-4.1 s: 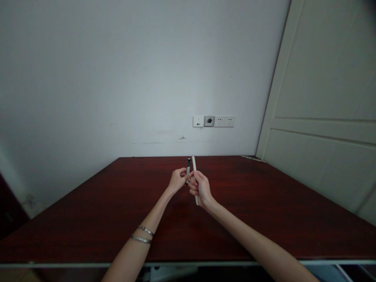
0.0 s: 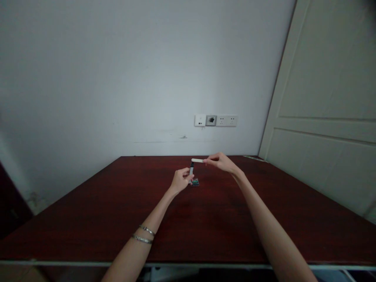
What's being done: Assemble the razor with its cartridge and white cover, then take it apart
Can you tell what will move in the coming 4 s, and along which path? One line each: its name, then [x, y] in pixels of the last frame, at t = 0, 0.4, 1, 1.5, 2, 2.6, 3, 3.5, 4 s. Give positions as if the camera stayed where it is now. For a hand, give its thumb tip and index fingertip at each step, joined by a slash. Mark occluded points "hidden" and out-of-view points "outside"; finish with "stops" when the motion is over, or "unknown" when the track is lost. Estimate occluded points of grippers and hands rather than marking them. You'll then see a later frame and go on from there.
white toothbrush: [208, 161] [214, 163] [205, 176] [205, 176] [208, 178] [211, 170] [214, 164] [202, 166] [203, 167]
right hand: [206, 160]/[209, 167] [214, 165]/[207, 159] [208, 176]/[197, 171] [207, 175]/[197, 170] [209, 176]/[200, 170] [212, 175]/[202, 170] [214, 166]/[208, 159] [201, 166]/[197, 158] [204, 167]/[200, 160]

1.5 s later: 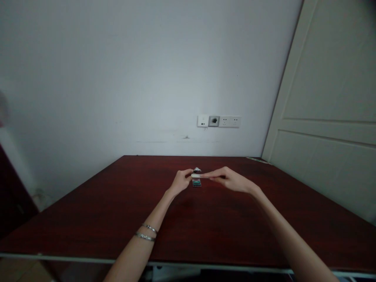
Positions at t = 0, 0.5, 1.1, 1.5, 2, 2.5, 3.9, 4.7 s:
white toothbrush: [209, 178] [211, 179] [215, 171] [217, 165] [205, 167] stops
right hand: [211, 176]/[200, 171] [213, 178]/[203, 172] [216, 177]/[205, 171] [217, 168]/[211, 160] [205, 168]/[200, 159] [208, 169]/[203, 161] stops

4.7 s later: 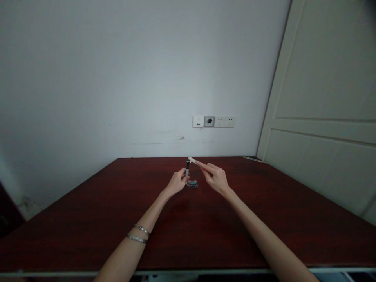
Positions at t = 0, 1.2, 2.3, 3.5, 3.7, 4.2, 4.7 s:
white toothbrush: [202, 168] [209, 168] [199, 164] [206, 165] [204, 167] [205, 178] [203, 181]
right hand: [203, 169]/[198, 161] [210, 170]/[204, 163] [200, 164]/[195, 158] [206, 166]/[200, 160] [205, 168]/[198, 162] [203, 173]/[199, 176] unknown

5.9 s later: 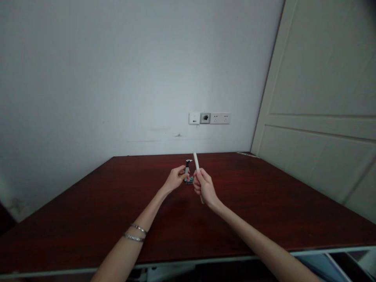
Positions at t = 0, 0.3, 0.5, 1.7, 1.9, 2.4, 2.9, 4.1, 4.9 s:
silver and black razor handle: [187, 170] [185, 169] [187, 170] [186, 171] [185, 170] [182, 167] [180, 164] [184, 166] [187, 167]
white toothbrush: [199, 177] [196, 188] [197, 179] [194, 184] [193, 183] [199, 177] [203, 186] [197, 194] [197, 194]
left hand: [190, 175]/[189, 173] [190, 174]/[188, 172] [191, 175]/[189, 173] [188, 176]/[188, 174] [188, 175]/[188, 173] [185, 172]/[185, 170] [183, 168]/[183, 166] [187, 172]/[188, 167] [191, 174]/[191, 170]
right hand: [195, 173]/[196, 180] [193, 178]/[194, 185] [194, 173]/[194, 180] [191, 175]/[191, 182] [190, 176]/[191, 182] [197, 174]/[192, 174] [203, 186]/[200, 185] [198, 181]/[194, 180] [186, 166]/[186, 167]

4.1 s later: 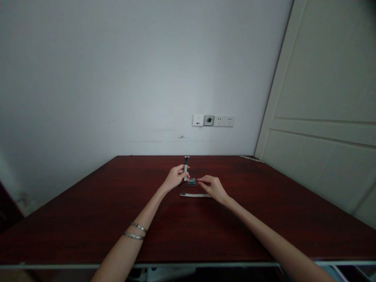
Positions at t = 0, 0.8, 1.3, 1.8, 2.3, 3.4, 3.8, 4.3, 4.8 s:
silver and black razor handle: [186, 168] [189, 169] [188, 170] [186, 168] [187, 169] [186, 168] [186, 167] [182, 165] [178, 163]
green and black razor cartridge: [192, 184] [192, 184] [192, 184] [191, 182] [191, 183] [191, 172] [190, 173] [188, 170] [188, 166]
left hand: [189, 174]/[190, 169] [193, 175]/[193, 172] [191, 175]/[193, 170] [189, 174]/[190, 168] [190, 174]/[191, 168] [188, 173]/[189, 165] [189, 172]/[189, 166] [186, 169]/[185, 164] [184, 165]/[181, 162]
right hand: [200, 183]/[195, 182] [189, 167]/[188, 169] [191, 164]/[190, 169] [190, 180]/[191, 181] [191, 181]/[191, 182] [193, 172]/[193, 173] [192, 172]/[192, 174] [193, 173]/[190, 169] [194, 170]/[190, 167]

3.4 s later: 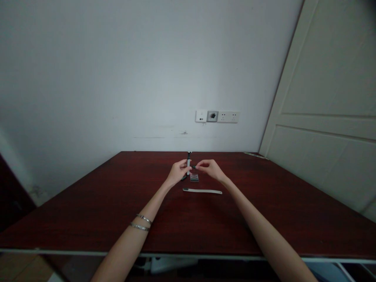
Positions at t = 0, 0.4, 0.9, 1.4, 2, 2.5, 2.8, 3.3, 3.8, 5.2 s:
silver and black razor handle: [189, 164] [189, 163] [185, 161] [181, 158] [183, 162] [190, 164] stops
green and black razor cartridge: [194, 168] [193, 168] [192, 165] [192, 161] [192, 152] [192, 153] [193, 153] [192, 154] [192, 154] [190, 156]
left hand: [192, 168]/[192, 161] [192, 168]/[192, 162] [189, 164]/[188, 159] [187, 161]/[185, 157] [188, 167]/[186, 163] [193, 172]/[189, 168] [194, 172]/[189, 168] [193, 172]/[189, 168] [193, 171]/[188, 168] [192, 169]/[191, 171]
right hand: [197, 167]/[196, 168] [195, 167]/[195, 169] [196, 168]/[193, 164] [197, 165]/[193, 163] [196, 151]/[194, 152] [196, 152]/[194, 153] [196, 153]/[193, 153] [196, 153]/[193, 154] [195, 154]/[193, 154] [194, 156]/[191, 157]

